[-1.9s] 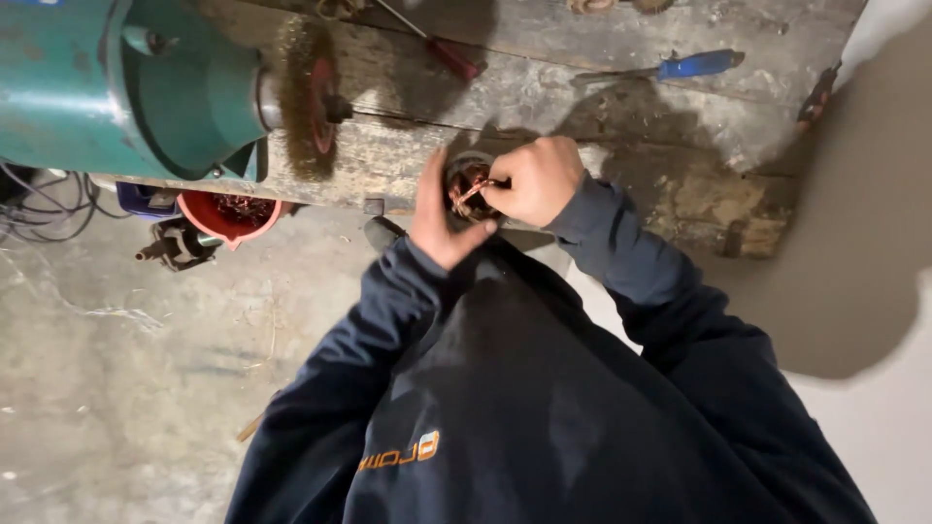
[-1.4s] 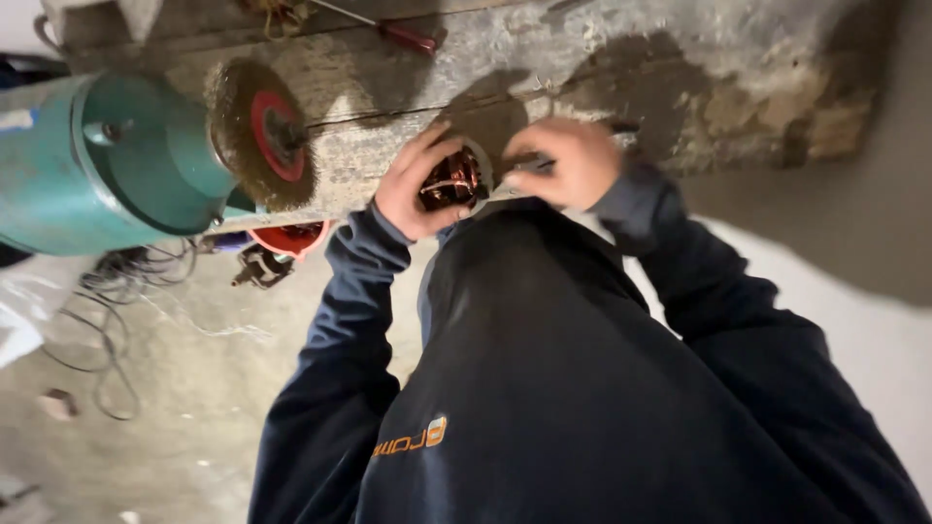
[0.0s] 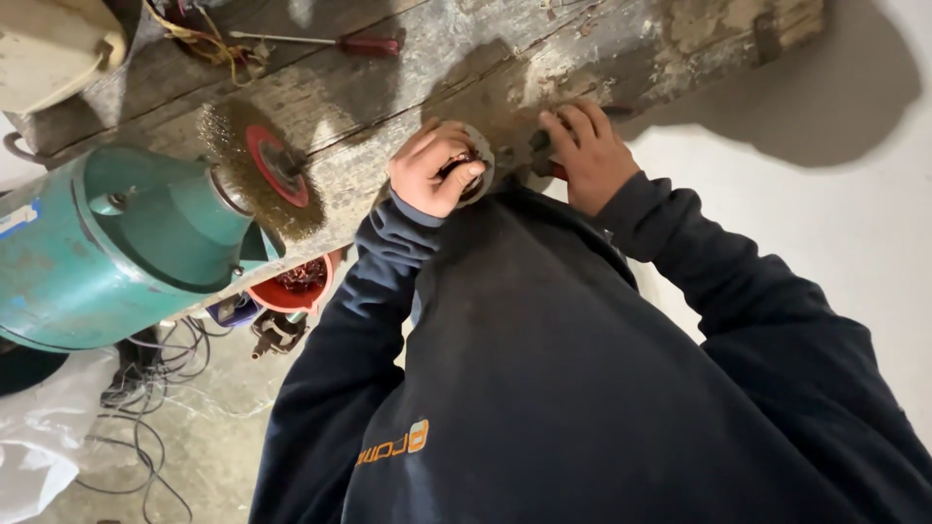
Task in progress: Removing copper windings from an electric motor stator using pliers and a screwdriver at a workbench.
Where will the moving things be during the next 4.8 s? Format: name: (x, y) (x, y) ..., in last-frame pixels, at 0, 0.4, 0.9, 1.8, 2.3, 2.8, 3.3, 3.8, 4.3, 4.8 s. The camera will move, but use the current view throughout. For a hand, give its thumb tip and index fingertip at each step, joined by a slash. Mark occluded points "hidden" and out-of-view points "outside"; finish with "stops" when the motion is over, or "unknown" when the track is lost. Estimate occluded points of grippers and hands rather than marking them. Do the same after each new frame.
motor stator with copper windings: (463, 164) (465, 165) (472, 162) (475, 165) (479, 169) (478, 166) (481, 174) (475, 165) (473, 159) (491, 170)
red and black pliers: (542, 154) (531, 165) (543, 178) (530, 170) (532, 182) (534, 187) (537, 199) (531, 176) (534, 183) (584, 199)
bundle of copper wire: hidden hidden (500, 143) (494, 141) (490, 152) (485, 144) (491, 143) (486, 145) (487, 127) (540, 113)
left hand: (485, 162)/(466, 154) (488, 167)/(467, 157) (485, 160)/(469, 118) (485, 114)/(490, 104) (480, 122)/(481, 109) (496, 112)/(476, 79) (482, 113)/(487, 102) (477, 128)/(482, 120) (458, 105)/(462, 92) (494, 118)/(485, 87)
right hand: (557, 166)/(544, 114) (547, 174)/(536, 121) (566, 193)/(539, 174) (540, 187)/(541, 138) (548, 196)/(537, 167) (539, 213)/(526, 171) (540, 206)/(535, 181) (541, 196)/(531, 145) (544, 189)/(539, 150) (569, 234)/(549, 208)

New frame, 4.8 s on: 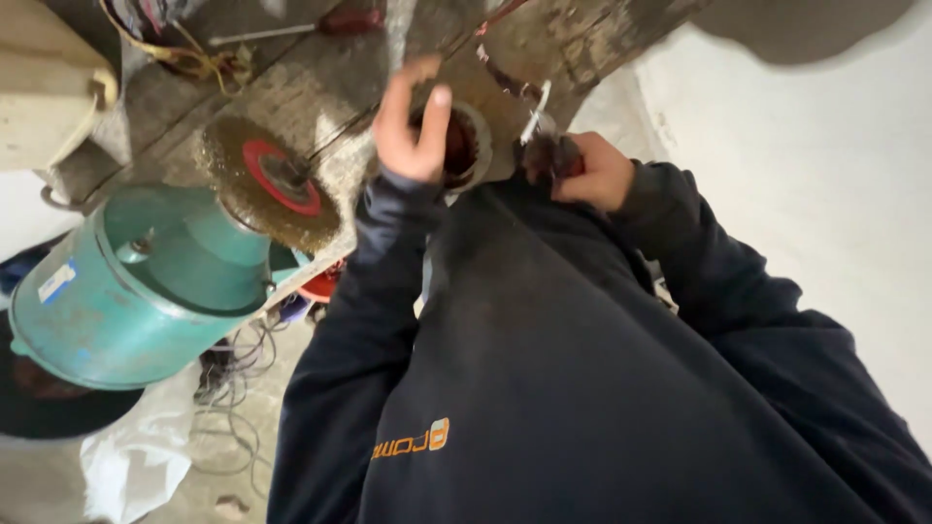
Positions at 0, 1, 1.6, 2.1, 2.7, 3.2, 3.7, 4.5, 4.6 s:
motor stator with copper windings: (457, 146) (461, 130) (461, 130) (461, 130) (461, 130) (461, 130) (435, 207) (423, 230) (424, 228)
red and black pliers: (553, 156) outside (504, 60) stops
bundle of copper wire: (498, 70) (453, 162) (533, 205) (414, 256) hidden hidden hidden hidden hidden
left hand: (443, 92)/(427, 60) (461, 184)/(446, 158) (483, 218)/(518, 191) (400, 274)/(394, 265) (455, 245)/(451, 232) (460, 223)/(445, 226) (447, 222)/(431, 222) (412, 245)/(415, 242) (414, 248)/(407, 244)
right hand: (558, 191)/(532, 168) (573, 14)/outside (566, 190)/(547, 180) (524, 211)/(497, 187) (532, 198)/(519, 181) (578, 107)/(570, 96) (550, 118)/(542, 114) (565, 122)/(556, 118) (560, 130)/(549, 127)

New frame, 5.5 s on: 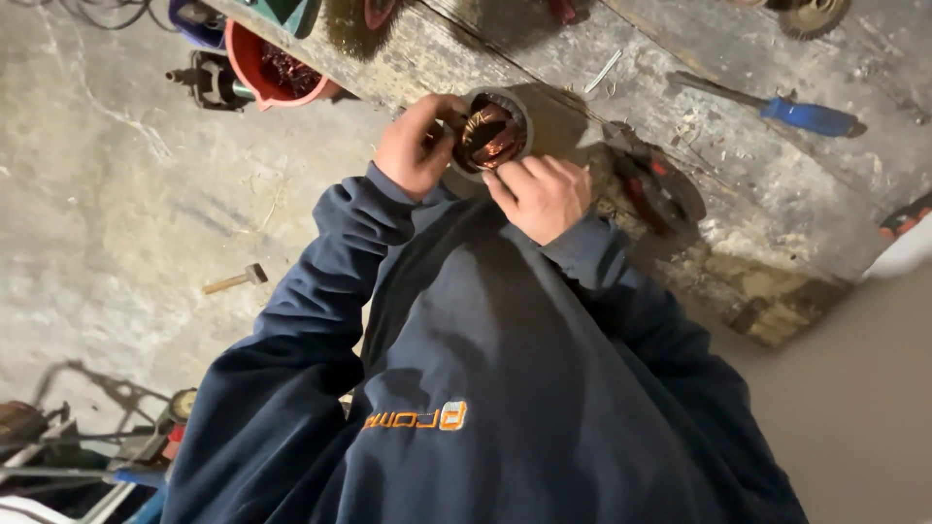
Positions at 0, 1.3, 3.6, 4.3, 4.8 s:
motor stator with copper windings: (489, 132) (531, 133) hidden (554, 155) (543, 151)
blue-handled screwdriver: (775, 108) (768, 93) (543, 229) (519, 194) (515, 248)
left hand: (446, 140)/(459, 106) (566, 133)/(585, 106) unknown
right hand: (486, 176)/(504, 176) (752, 118)/(780, 98) (516, 243)/(517, 240) (491, 205)/(504, 207) (489, 259)/(488, 268)

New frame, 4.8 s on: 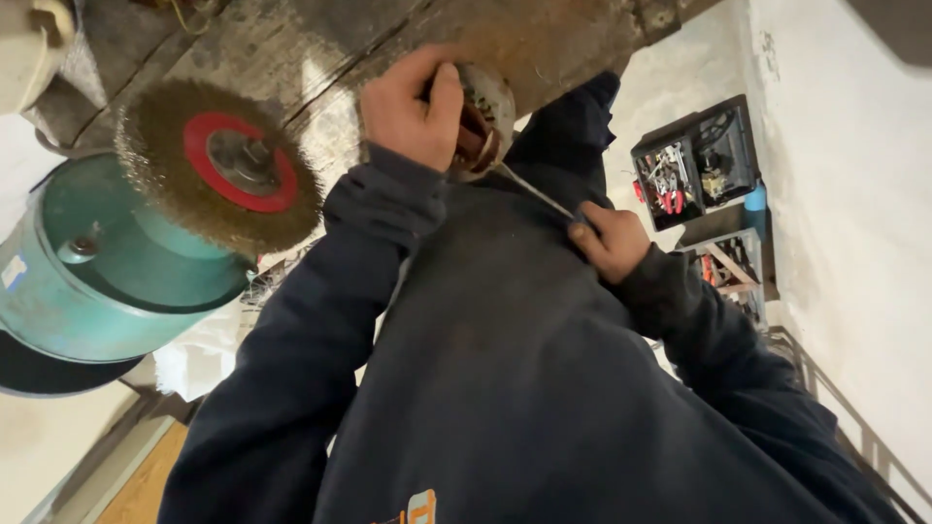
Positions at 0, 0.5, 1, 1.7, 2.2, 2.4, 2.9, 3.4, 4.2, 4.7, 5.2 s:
motor stator with copper windings: (475, 122) (482, 120) (492, 108) (502, 124) (491, 113) (498, 121) (494, 103) (487, 159) (496, 132) (515, 127) (518, 124)
red and black pliers: outside outside outside outside outside outside outside outside (721, 14) (609, 57) (602, 68)
blue-handled screwdriver: (568, 214) (558, 196) (556, 189) (552, 169) (535, 156) (542, 145) (743, 24) outside hidden hidden hidden
left hand: (448, 67)/(458, 50) (449, 73)/(460, 53) (455, 62)/(471, 46) (463, 79)/(482, 64) (451, 74)/(475, 57) (455, 71)/(477, 54) (460, 44)/(464, 42) (517, 194)/(448, 134) (540, 154)/(499, 111) (552, 131)/(496, 82) (548, 130)/(506, 82)
right hand: (573, 227)/(587, 227) (566, 213)/(580, 213) (558, 204)/(570, 202) (558, 182)/(564, 170) (536, 158)/(535, 146) (527, 140)/(515, 124) (715, 45)/(734, 33) outside (701, 51)/(681, 18) (642, 55)/(612, 4) (657, 40)/(621, 11)

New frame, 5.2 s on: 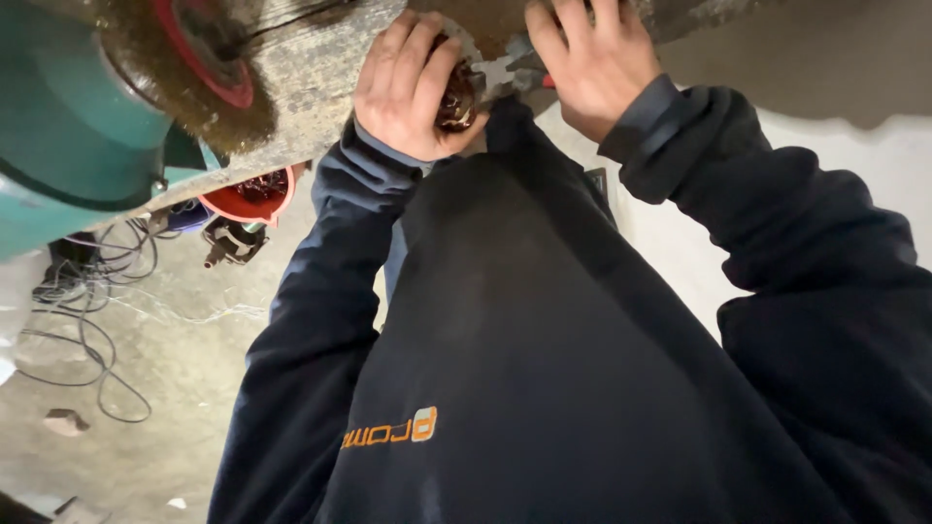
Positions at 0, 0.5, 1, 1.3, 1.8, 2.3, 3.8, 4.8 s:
motor stator with copper windings: (454, 87) (462, 80) (470, 85) (463, 86) (472, 73) (479, 101) (480, 83) (478, 77)
red and black pliers: (530, 68) (524, 104) (518, 123) (528, 118) (519, 106) (631, 27) outside outside
left hand: (478, 105)/(454, 39) (475, 114)/(462, 55) (485, 116)/(474, 67) (476, 112)/(467, 64) (488, 100)/(475, 49) (500, 148)/(491, 135) (419, 116)/(401, 87) (489, 73)/(462, 37)
right hand: (575, 57)/(555, 19) (542, 119)/(552, 69) (526, 138)/(547, 102) (543, 126)/(561, 80) (520, 134)/(541, 88) (642, 56)/outside (521, 148)/(530, 120) (530, 133)/(550, 108)

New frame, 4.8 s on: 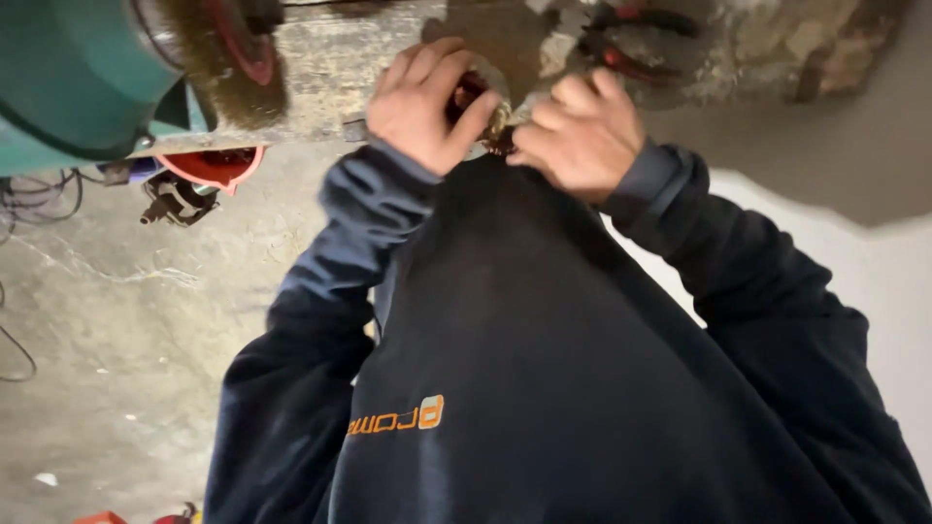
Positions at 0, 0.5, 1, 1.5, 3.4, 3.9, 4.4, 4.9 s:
motor stator with copper windings: (475, 102) (469, 101) (465, 78) (468, 82) hidden hidden (474, 100) (482, 99)
red and black pliers: (633, 41) (633, 41) hidden hidden (538, 110) (545, 113) (527, 156) (490, 182)
left hand: (486, 101)/(468, 62) (466, 144)/(487, 70) (469, 89)/(462, 32) (486, 120)/(452, 38) unknown
right hand: (511, 166)/(533, 147) (509, 142)/(524, 141) (471, 122)/(480, 126) unknown

